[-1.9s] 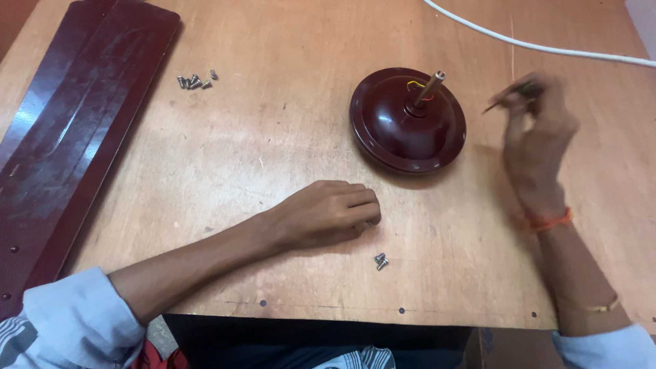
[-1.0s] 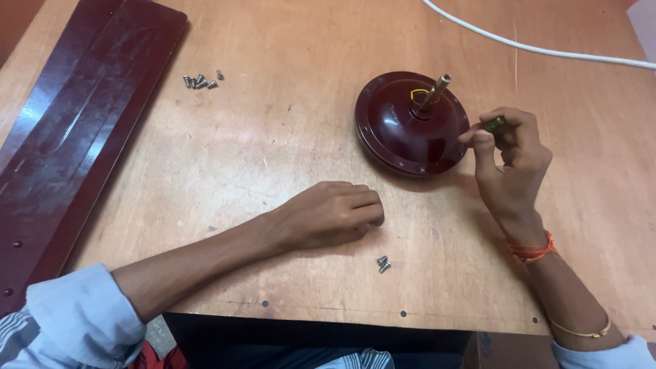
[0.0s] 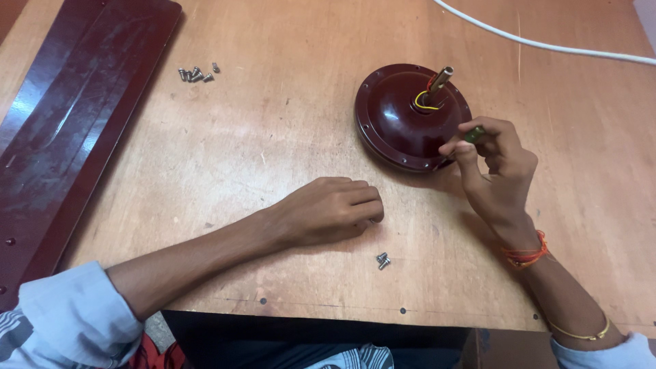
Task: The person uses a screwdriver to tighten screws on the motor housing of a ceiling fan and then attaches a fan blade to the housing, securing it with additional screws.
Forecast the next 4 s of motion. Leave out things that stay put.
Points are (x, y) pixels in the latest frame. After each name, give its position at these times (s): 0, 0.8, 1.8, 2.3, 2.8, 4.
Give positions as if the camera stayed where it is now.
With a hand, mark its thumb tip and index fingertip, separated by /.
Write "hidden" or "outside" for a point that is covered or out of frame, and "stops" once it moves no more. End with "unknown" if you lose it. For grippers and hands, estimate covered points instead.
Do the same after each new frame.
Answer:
green-handled screwdriver: (464, 141) (433, 145) (518, 101) (505, 114) (499, 121) (493, 132)
right hand: (459, 139)/(467, 125) (437, 146)/(442, 132) (521, 94)/(526, 90) (512, 111)/(516, 106) (501, 113)/(508, 111) (491, 127)/(497, 123)

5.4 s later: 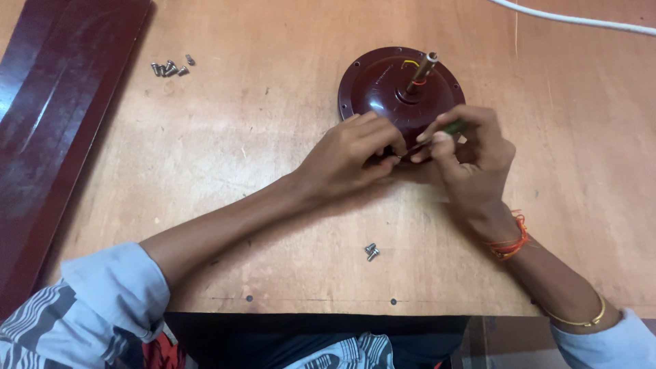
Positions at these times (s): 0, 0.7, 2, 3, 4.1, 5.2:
green-handled screwdriver: (435, 137) (439, 134) (422, 143) (420, 129) (431, 135) (422, 139)
left hand: (393, 164)/(395, 153) (392, 157)/(396, 148) (392, 159)/(395, 148) (403, 157)/(403, 147) (406, 158)/(409, 147) (409, 170)/(405, 161)
right hand: (438, 132)/(445, 117) (445, 128)/(452, 108) (423, 142)/(423, 108) (423, 136)/(431, 101) (417, 138)/(429, 125) (419, 142)/(425, 122)

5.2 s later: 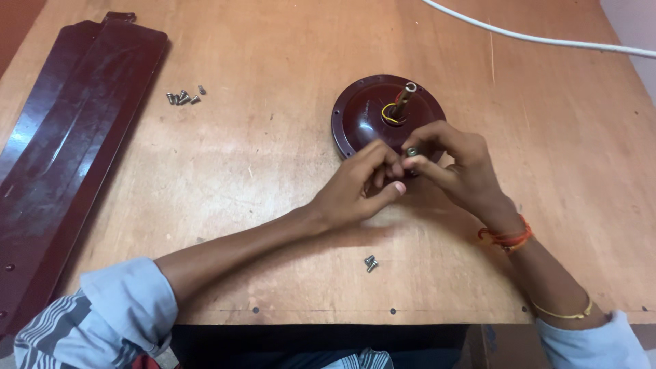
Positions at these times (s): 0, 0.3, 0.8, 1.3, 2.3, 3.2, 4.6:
green-handled screwdriver: (411, 156) (457, 117) (445, 132) (450, 122) (445, 138) (510, 94) (467, 116)
left hand: (400, 184)/(396, 176) (409, 227)/(383, 228) (406, 250)/(372, 245) stops
right hand: (409, 158)/(413, 140) (452, 117)/(461, 105) (442, 133)/(444, 123) (466, 108)/(474, 108) (449, 133)/(456, 131) (520, 77)/(531, 80) (474, 106)/(484, 107)

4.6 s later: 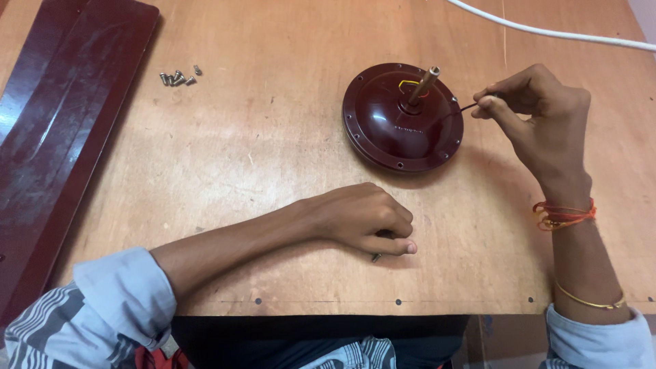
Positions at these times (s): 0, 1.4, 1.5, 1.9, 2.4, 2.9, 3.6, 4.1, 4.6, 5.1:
green-handled screwdriver: (478, 104) (434, 151) (446, 145) (525, 86) (498, 109) (486, 122) (476, 125) (463, 150) (422, 167) (424, 163)
small silver screw: (372, 252) (372, 252) (372, 252) (372, 252) (372, 252) (372, 252) (372, 252) (372, 252) (378, 251) (378, 185)
left hand: (412, 247)/(372, 241) (409, 249)/(374, 242) (409, 249)/(374, 242) (410, 250)/(373, 242) (409, 250)/(372, 242) (410, 249)/(372, 242) (410, 249)/(374, 243) (396, 240)/(377, 234) (363, 254)/(363, 240) (373, 190)/(369, 180)
right hand: (486, 93)/(496, 94) (436, 148)/(444, 139) (444, 143)/(452, 134) (531, 76)/(545, 82) (505, 93)/(519, 91) (490, 107)/(502, 112) (476, 116)/(487, 116) (466, 147)/(474, 142) (425, 166)/(431, 153) (426, 162)/(433, 151)

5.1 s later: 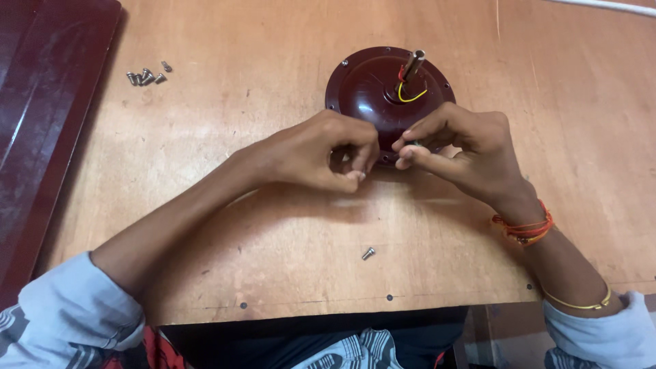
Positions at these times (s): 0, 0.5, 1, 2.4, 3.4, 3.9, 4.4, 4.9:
green-handled screwdriver: (408, 149) (419, 139) (422, 130) (411, 136) (408, 131) (402, 137) stops
small silver screw: (361, 175) (387, 153) (388, 152) (387, 155) (389, 154) (389, 157) (390, 157) (408, 154)
left hand: (355, 181)/(351, 171) (383, 155)/(385, 146) (382, 158)/(379, 152) (382, 160)/(380, 150) (383, 156)/(386, 143) (384, 156)/(387, 142) (385, 159)/(387, 144) (383, 161)/(385, 149)
right hand: (409, 148)/(416, 136) (427, 132)/(436, 119) (434, 122)/(443, 112) (412, 139)/(420, 118) (406, 139)/(405, 119) (407, 137)/(397, 128) (414, 136)/(397, 122) (403, 143)/(401, 130)

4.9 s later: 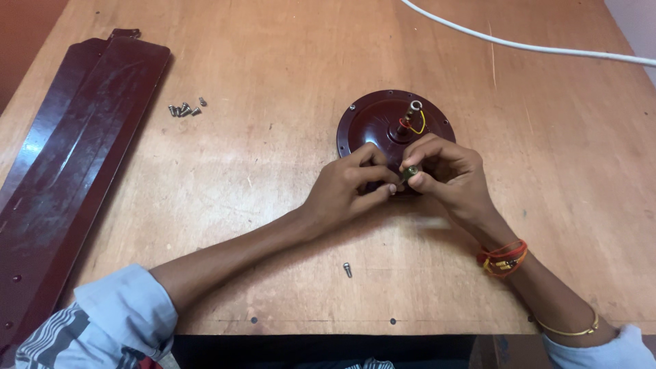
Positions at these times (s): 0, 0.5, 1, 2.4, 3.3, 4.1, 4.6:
green-handled screwdriver: (410, 173) (432, 161) (502, 108) (483, 123) (474, 132) (461, 142) (423, 174)
small silver screw: (415, 183) (433, 179) stops
small silver screw: (347, 270) (347, 270) (347, 270) (357, 265) hidden hidden (396, 195)
left hand: (392, 192)/(394, 181) (388, 192)/(383, 195) (366, 262)/(370, 252) (351, 278)/(354, 267) (353, 276)/(352, 265) (360, 272)/(365, 269) (398, 204)/(402, 184)
right hand: (410, 177)/(409, 165) (435, 158)/(426, 150) (501, 101)/(502, 100) (485, 113)/(488, 107) (476, 124)/(475, 119) (461, 141)/(459, 136) (422, 175)/(421, 162)

